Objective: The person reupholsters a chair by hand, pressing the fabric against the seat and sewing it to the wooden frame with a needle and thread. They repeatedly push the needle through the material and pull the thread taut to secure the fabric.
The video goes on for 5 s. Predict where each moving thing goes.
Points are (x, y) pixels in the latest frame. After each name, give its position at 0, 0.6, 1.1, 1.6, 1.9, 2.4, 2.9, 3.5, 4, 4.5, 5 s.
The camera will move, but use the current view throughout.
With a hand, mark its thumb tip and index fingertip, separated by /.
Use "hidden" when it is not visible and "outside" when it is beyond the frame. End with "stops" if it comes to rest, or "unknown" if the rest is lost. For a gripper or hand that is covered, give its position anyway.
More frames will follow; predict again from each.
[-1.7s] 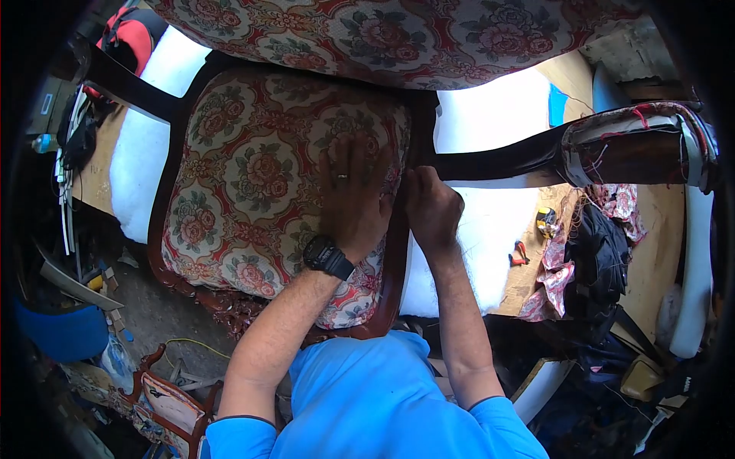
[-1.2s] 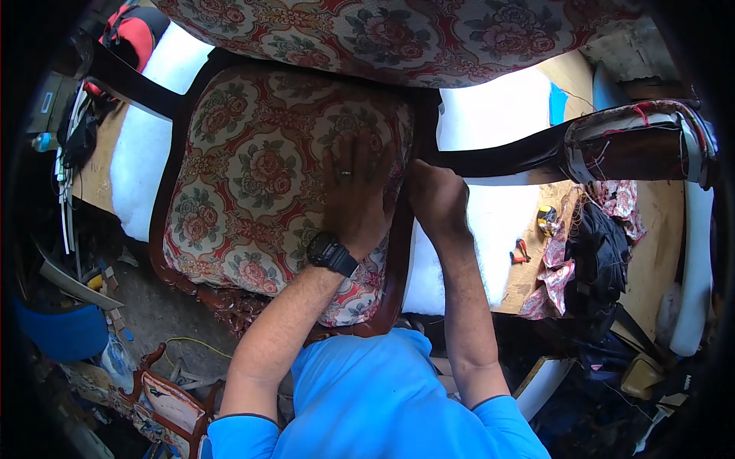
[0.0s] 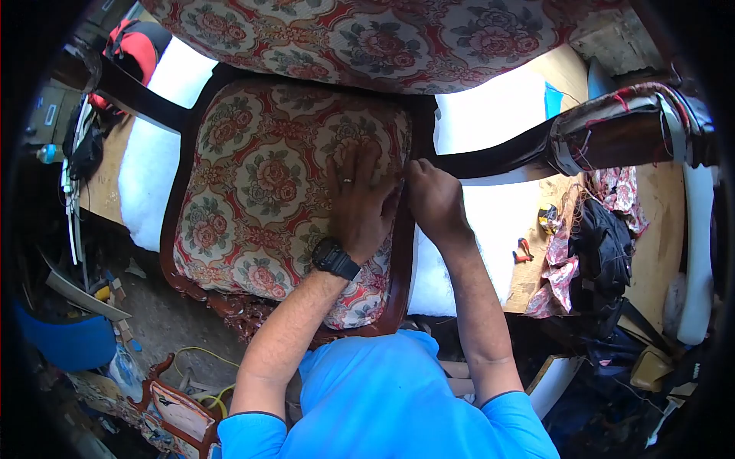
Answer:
sewing needle with brown thread: (405, 170) (394, 248) (512, 379) (520, 371) (461, 314) (538, 276) (449, 221) (404, 165) (403, 168) stops
left hand: (387, 198)/(401, 166) (388, 259)/(389, 264) (464, 331)/(461, 316) (374, 339)/(360, 336) (313, 364)/(309, 375) (293, 344)/(301, 336) (390, 190)/(368, 141) (383, 184)/(367, 145) (386, 183)/(368, 146) (386, 185)/(368, 146) (387, 189)/(368, 146)
right hand: (415, 177)/(414, 176) (414, 267)/(406, 253) (529, 371)/(519, 376) (576, 353)/(572, 351) (467, 310)/(462, 308) (545, 275)/(542, 267) (456, 220)/(453, 212) (410, 175)/(410, 172) (411, 181)/(406, 175) (411, 182)/(404, 175) (415, 188)/(410, 182)

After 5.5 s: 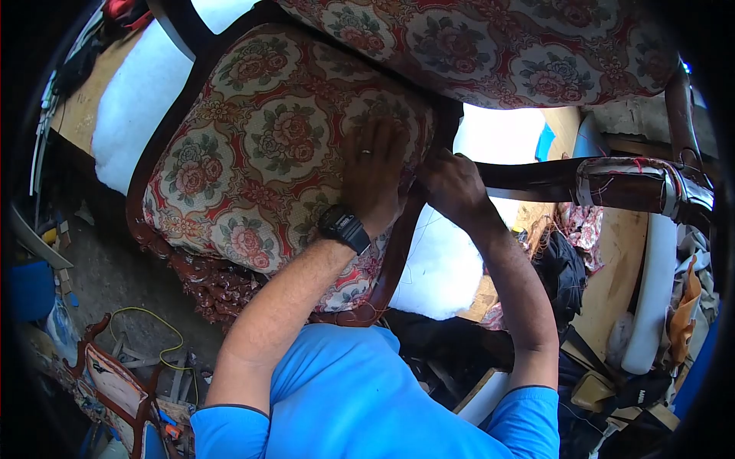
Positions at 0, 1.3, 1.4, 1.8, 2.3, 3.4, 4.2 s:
sewing needle with brown thread: (419, 172) (421, 165) (421, 167) (422, 166) (423, 169) (417, 159) (426, 276)
left hand: (405, 181)/(405, 131) (402, 190)/(409, 132) (402, 190)/(410, 130) (398, 187)/(416, 144) (397, 185)/(414, 145) (407, 197)/(419, 188) (410, 195)/(411, 188)
right hand: (431, 179)/(424, 174) (428, 181)/(426, 173) (426, 181)/(425, 173) (427, 181)/(426, 169) (426, 186)/(426, 177) (418, 177)/(418, 170) (431, 284)/(429, 277)

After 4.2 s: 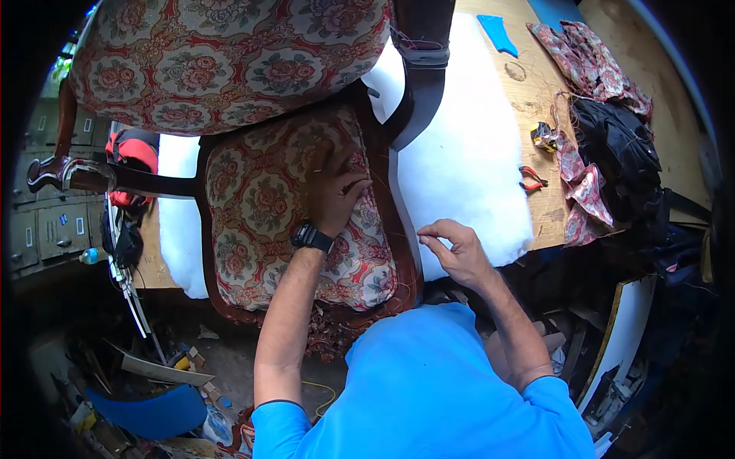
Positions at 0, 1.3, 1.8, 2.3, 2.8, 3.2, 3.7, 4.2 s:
sewing needle with brown thread: (417, 235) (603, 347) (391, 305) (409, 301) (413, 281) (425, 280) (434, 282) (434, 281)
left hand: (363, 181)/(361, 175) (390, 265)/(380, 269) (389, 363)/(379, 380) (420, 353)/(408, 369) (328, 134)/(319, 118) (368, 205)/(366, 172) (349, 136)/(337, 108) (350, 123)/(339, 108)
right hand: (425, 239)/(422, 235) (674, 338)/(668, 329) (393, 267)/(378, 272) (404, 281)/(398, 290) (417, 288)/(413, 289) (435, 284)/(430, 285) (442, 289)/(440, 289) (440, 286)/(439, 288)

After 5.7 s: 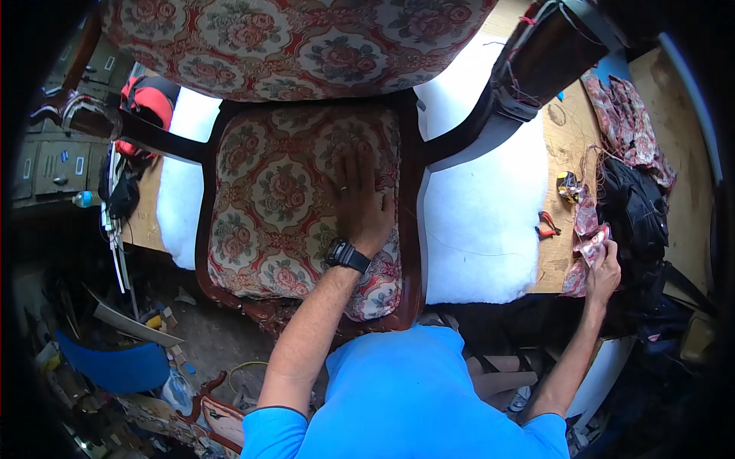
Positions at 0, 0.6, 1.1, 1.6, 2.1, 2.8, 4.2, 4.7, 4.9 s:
sewing needle with brown thread: (602, 243) (401, 178) (397, 176) (398, 174) (396, 172) (389, 172) (393, 173) (392, 177) (396, 172)
right hand: (600, 244)/(601, 238) (406, 178)/(413, 180) (405, 178)/(410, 179) (405, 176)/(409, 178) (405, 176)/(408, 179) (403, 176)/(397, 174) (411, 183)/(402, 176) (395, 178)/(397, 174) (392, 177)/(394, 169)

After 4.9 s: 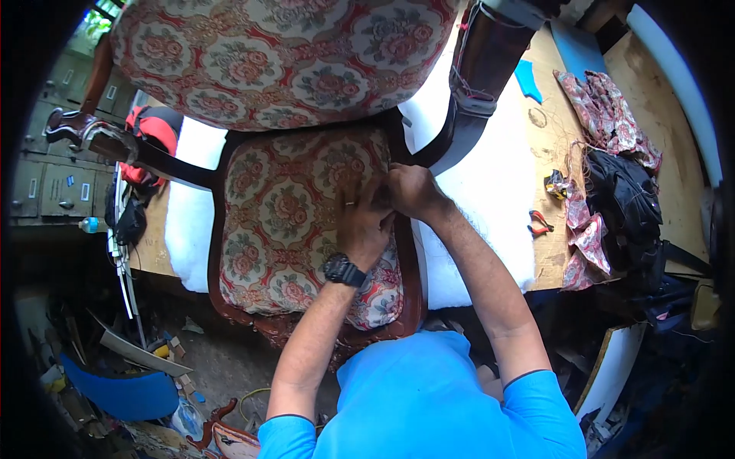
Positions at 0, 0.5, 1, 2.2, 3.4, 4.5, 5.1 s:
sewing needle with brown thread: (387, 184) (405, 271) (569, 336) (481, 234) (492, 241) stops
left hand: (390, 214)/(390, 205) (398, 274)/(412, 274) (431, 288)/(427, 282) (470, 324)/(468, 313) (379, 232)/(347, 213) (383, 223)/(347, 210) (375, 234)/(355, 224)
right hand: (385, 190)/(387, 183) (411, 291)/(402, 283) (615, 323)/(609, 326) (488, 240)/(486, 236) (421, 229)/(401, 222) (548, 230)/(547, 235) (541, 215)/(544, 219)

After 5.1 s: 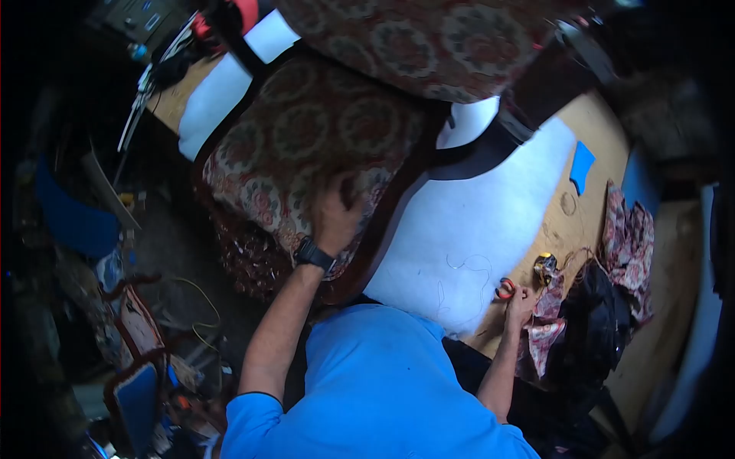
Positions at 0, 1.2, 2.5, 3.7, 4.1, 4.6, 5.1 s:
small red-handled pliers: (506, 290) (410, 205) (381, 185) (410, 191) (403, 210) (396, 207) (383, 204)
left hand: (360, 194)/(349, 173) (354, 191)/(344, 158) (361, 191)/(347, 161) (358, 195)/(343, 161) (360, 193)/(344, 156) stops
right hand: (518, 285)/(518, 290) (404, 214)/(410, 200) (394, 189)/(390, 176) (397, 204)/(413, 204) (391, 201)/(389, 216) (389, 198)/(391, 213) (380, 193)/(372, 204)

